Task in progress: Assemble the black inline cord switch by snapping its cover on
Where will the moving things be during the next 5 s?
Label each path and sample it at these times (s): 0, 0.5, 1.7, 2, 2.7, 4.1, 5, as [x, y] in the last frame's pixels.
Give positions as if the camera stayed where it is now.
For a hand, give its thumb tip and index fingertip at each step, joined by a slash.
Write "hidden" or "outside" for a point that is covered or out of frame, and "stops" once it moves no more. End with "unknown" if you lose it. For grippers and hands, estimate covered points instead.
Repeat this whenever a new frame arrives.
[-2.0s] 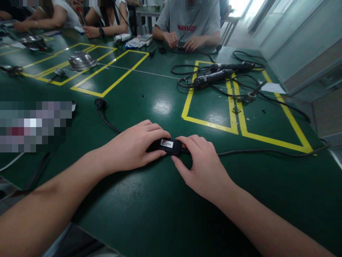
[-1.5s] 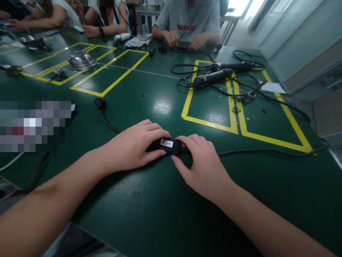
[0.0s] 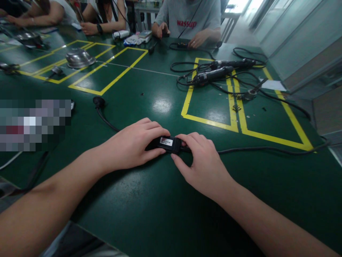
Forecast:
black switch cover with white label: [167, 143] [167, 142] [167, 143] [167, 141] [162, 123] [162, 123] [167, 141]
left hand: [164, 150]/[170, 140] [164, 150]/[169, 140] [164, 150]/[169, 140] [164, 148]/[170, 138] [155, 140]/[152, 138] [155, 139]/[153, 142] [159, 146]/[167, 136]
right hand: [175, 152]/[173, 141] [175, 152]/[173, 141] [175, 153]/[174, 142] [176, 152]/[175, 139] [180, 147]/[178, 149] [184, 144]/[180, 150] [175, 150]/[177, 136]

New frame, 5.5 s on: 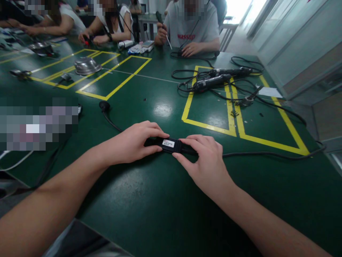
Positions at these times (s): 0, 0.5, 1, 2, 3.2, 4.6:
black switch cover with white label: [168, 144] [163, 125] [160, 125] [160, 125] [160, 125] [167, 130]
left hand: [162, 148]/[170, 140] [157, 130]/[158, 121] [159, 143]/[156, 143] [157, 144]/[156, 144] [155, 141]/[156, 142] [161, 135]/[164, 127]
right hand: [176, 151]/[177, 143] [179, 150]/[182, 138] [182, 150]/[181, 149] [181, 149]/[180, 150] [186, 147]/[182, 152] [180, 153]/[182, 139]

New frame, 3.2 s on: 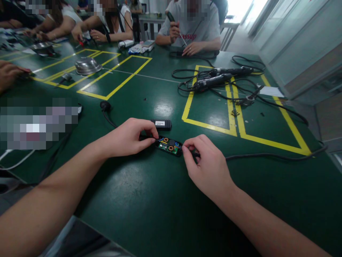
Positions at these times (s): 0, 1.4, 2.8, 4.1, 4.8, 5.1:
black switch cover with white label: [160, 124] [167, 130] [169, 144] [169, 143] [160, 126] [162, 126]
left hand: [155, 141]/[156, 142] [161, 135]/[164, 127] [164, 149]/[171, 139] [165, 149]/[171, 139] [159, 130]/[156, 124] [158, 131]/[158, 129]
right hand: [186, 147]/[182, 152] [180, 153]/[182, 139] [179, 152]/[179, 145] [178, 152]/[178, 144] [181, 151]/[182, 144] [182, 150]/[180, 150]

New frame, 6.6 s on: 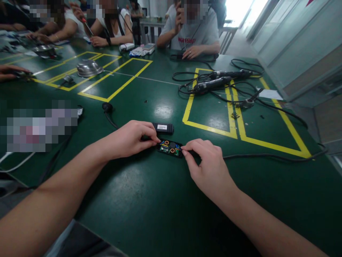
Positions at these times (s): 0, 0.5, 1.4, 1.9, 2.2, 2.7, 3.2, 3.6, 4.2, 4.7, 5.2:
black switch cover with white label: [162, 128] [162, 128] [165, 129] [170, 146] [171, 146] [170, 145] [163, 125] [164, 125] [164, 125] [164, 125] [166, 127]
left hand: [156, 144]/[158, 147] [155, 143]/[159, 148] [159, 134]/[165, 127] [163, 151]/[172, 142] [163, 151]/[172, 142] [165, 150]/[171, 140] [156, 130]/[159, 124] [159, 143]/[157, 143] [157, 143]/[158, 142] [159, 143]/[156, 146] [160, 134]/[164, 121]
right hand: [186, 151]/[181, 155] [186, 151]/[181, 156] [183, 155]/[184, 139] [177, 152]/[179, 146] [177, 152]/[179, 146] [178, 152]/[179, 143] [180, 151]/[178, 147] [179, 152]/[177, 148] [183, 149]/[180, 149] [184, 149]/[181, 154] [185, 151]/[185, 138]

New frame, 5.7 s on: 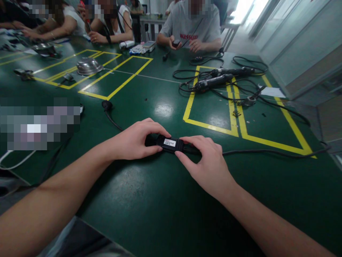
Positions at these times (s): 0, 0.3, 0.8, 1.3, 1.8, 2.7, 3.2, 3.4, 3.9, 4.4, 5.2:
black switch cover with white label: [170, 143] [169, 144] [171, 138] [166, 124] [166, 124] [166, 124] [166, 124] [166, 124] [170, 130] [171, 143] [164, 127]
left hand: [161, 148]/[170, 140] [161, 149]/[170, 141] [165, 143]/[168, 135] [155, 137]/[157, 136] [155, 145]/[155, 144] [156, 143]/[155, 144] [153, 141]/[155, 144] [156, 139]/[158, 142] [164, 137]/[167, 120] [164, 148]/[171, 141] [162, 132]/[156, 128]
right hand: [179, 151]/[178, 142] [178, 150]/[178, 141] [179, 152]/[179, 138] [187, 152]/[184, 150] [186, 152]/[182, 150] [189, 149]/[184, 152] [189, 149]/[185, 153] [189, 149]/[185, 152] [185, 153]/[185, 134] [181, 150]/[179, 142] [183, 152]/[184, 147]

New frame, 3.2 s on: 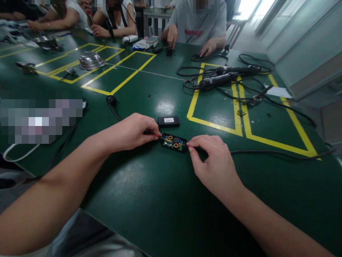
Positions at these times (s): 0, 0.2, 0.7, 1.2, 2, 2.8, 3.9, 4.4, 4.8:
black switch cover with white label: [169, 121] [169, 121] [174, 128] [174, 141] [168, 124] stops
left hand: [156, 139]/[158, 141] [159, 136]/[160, 140] [167, 134]/[171, 117] [166, 146]/[174, 138] [165, 130]/[159, 125] [163, 141]/[160, 142] [160, 138]/[160, 143] [165, 128]/[165, 126] [169, 131]/[172, 123]
right hand: [192, 147]/[187, 151] [192, 147]/[188, 150] [188, 151]/[189, 132] [183, 148]/[182, 139] [186, 150]/[186, 145] [186, 147]/[184, 148] [188, 146]/[187, 154] [188, 146]/[184, 148] [190, 148]/[186, 148]

